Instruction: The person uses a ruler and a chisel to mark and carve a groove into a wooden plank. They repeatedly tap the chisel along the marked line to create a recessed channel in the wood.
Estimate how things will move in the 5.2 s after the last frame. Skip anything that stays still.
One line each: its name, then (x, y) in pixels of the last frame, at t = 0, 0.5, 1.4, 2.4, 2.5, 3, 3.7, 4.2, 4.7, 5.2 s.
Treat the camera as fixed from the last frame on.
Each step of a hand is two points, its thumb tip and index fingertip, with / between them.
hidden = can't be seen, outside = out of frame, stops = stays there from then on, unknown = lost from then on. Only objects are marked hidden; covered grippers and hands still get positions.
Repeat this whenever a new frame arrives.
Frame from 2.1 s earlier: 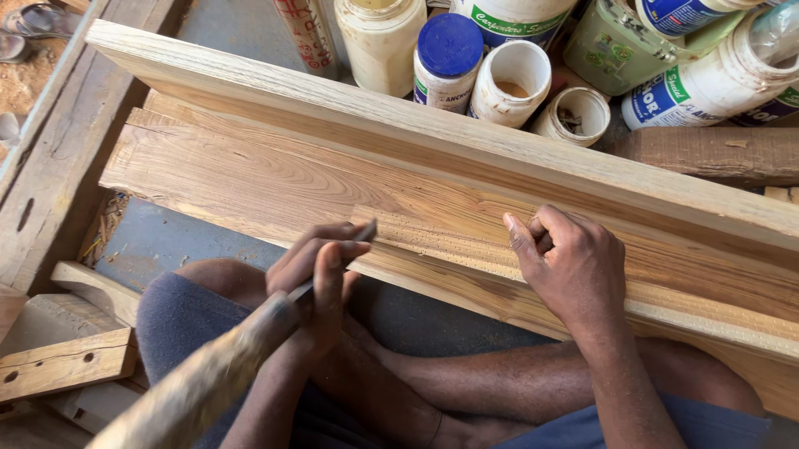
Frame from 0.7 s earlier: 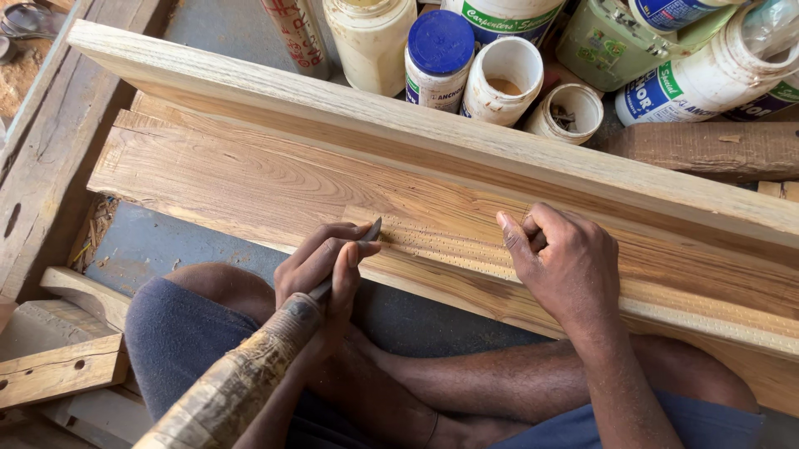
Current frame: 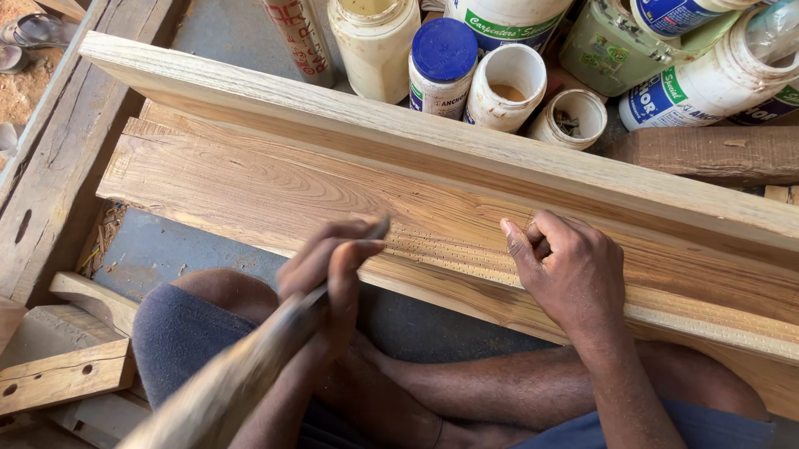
wooden-handled chisel: (265, 349) (272, 341) (261, 348) (238, 343) (249, 354) (252, 364) (267, 356) (247, 334) (245, 346) (246, 345)
left hand: (348, 239)/(375, 243) (357, 241)/(377, 240) (345, 227)/(369, 228) (351, 245)/(371, 249) (347, 245)/(362, 243) (337, 256)/(356, 248) (350, 245)/(373, 241) (345, 239)/(367, 240) (335, 237)/(361, 236) (329, 231)/(354, 227)

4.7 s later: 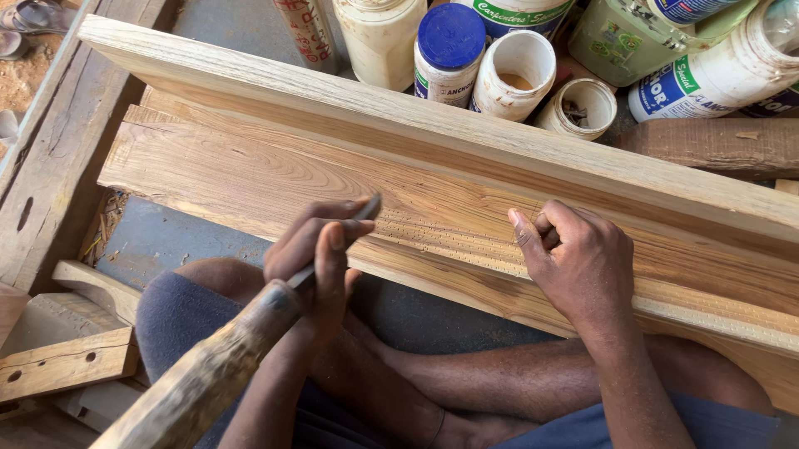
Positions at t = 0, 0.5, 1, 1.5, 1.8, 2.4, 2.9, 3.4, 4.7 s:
wooden-handled chisel: (247, 332) (249, 331) (236, 315) (233, 318) (240, 326) (243, 359) (246, 345) (233, 349) (235, 334)
left hand: (340, 223)/(365, 224) (334, 217)/(358, 214) (345, 219)/(371, 225) (342, 216)/(363, 220) (345, 227)/(362, 227) (339, 241)/(354, 234) (350, 242)/(366, 242) (335, 243)/(355, 243) (333, 222)/(356, 223)

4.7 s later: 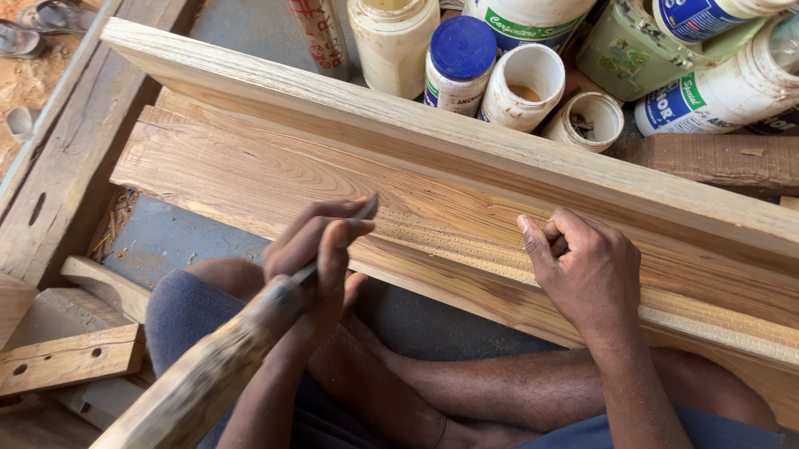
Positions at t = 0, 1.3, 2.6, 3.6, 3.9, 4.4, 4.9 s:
left hand: (349, 221)/(369, 223) (342, 215)/(366, 219) (349, 225)/(368, 230) (359, 240)/(366, 238) (345, 231)/(365, 236) (357, 224)/(376, 232) (356, 223)/(376, 227)

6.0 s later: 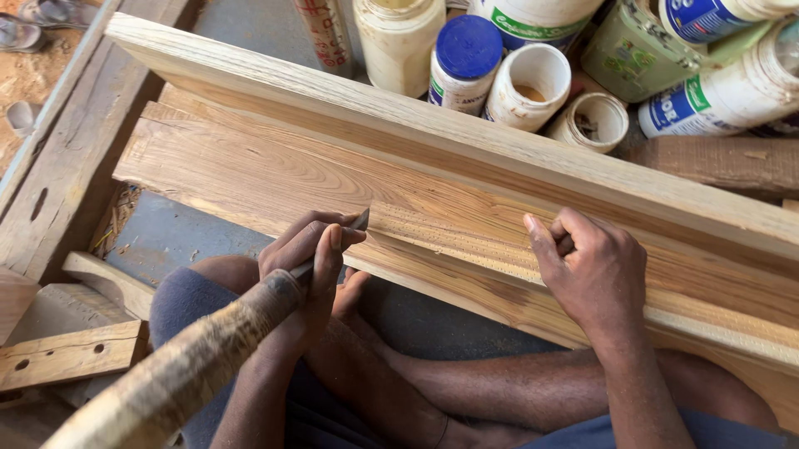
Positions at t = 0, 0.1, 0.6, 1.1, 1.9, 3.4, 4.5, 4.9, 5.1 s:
wooden-handled chisel: (231, 324) (241, 339) (239, 338) (237, 312) (244, 319) (255, 348) (252, 336) (263, 332) (267, 327)
left hand: (344, 238)/(353, 235) (340, 241)/(346, 232) (331, 221)/(352, 220) (350, 214)/(364, 220) (347, 207)/(366, 210) (371, 257)/(359, 234) (350, 226)/(369, 227) (353, 227)/(372, 226) (365, 219)/(379, 224)

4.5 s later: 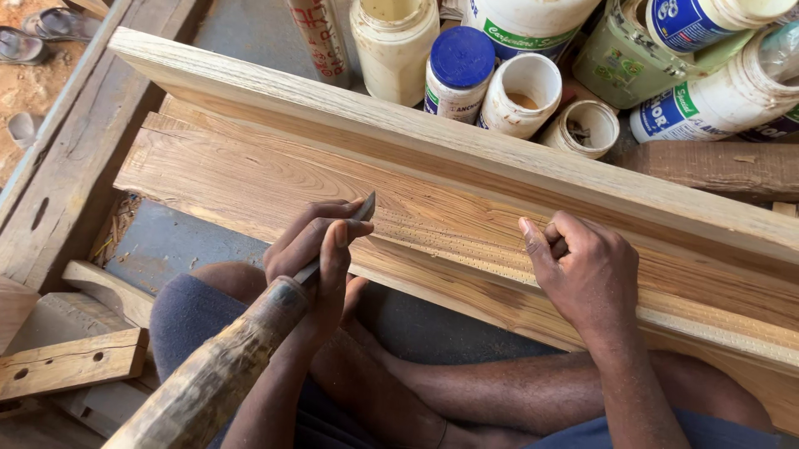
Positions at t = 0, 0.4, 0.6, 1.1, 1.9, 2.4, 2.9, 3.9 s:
wooden-handled chisel: (253, 333) (264, 329) (268, 325) (265, 325) (272, 335) (301, 331) (280, 345) (259, 290)
golden-brown wooden plank: (639, 313) (643, 312) (644, 314) (642, 315) (653, 329) (666, 328) stops
left hand: (348, 227)/(367, 228) (352, 228)/(370, 227) (363, 221)/(377, 225) (353, 222)/(372, 221) (370, 235)/(370, 227) (322, 235)/(328, 225) (279, 247)/(298, 235) (272, 252)/(294, 234)
right hand: (523, 231)/(547, 254) (523, 230)/(548, 253) (524, 231)/(549, 254) (523, 229)/(549, 254) (525, 234)/(551, 259) (399, 253)/(430, 221) (424, 300)/(424, 268) (622, 329)/(668, 265)

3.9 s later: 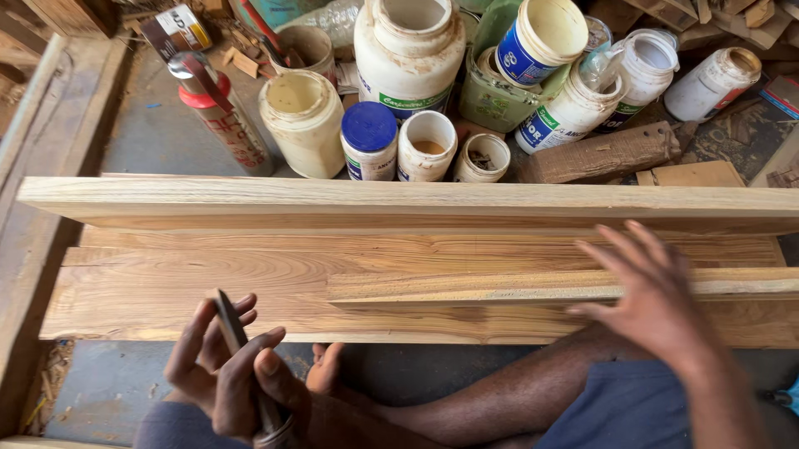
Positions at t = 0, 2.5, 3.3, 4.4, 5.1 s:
golden-brown wooden plank: (568, 289) (541, 257) (522, 266) (509, 265) (529, 261)
left hand: (261, 347)/(273, 323) outside (466, 271)/(463, 221) (387, 292)/(404, 268) (415, 318)/(431, 241)
right hand: (567, 311)/(580, 249) (627, 384)/(668, 392) (740, 399)/(757, 381) (698, 317)/(723, 295) (664, 319)/(681, 295)

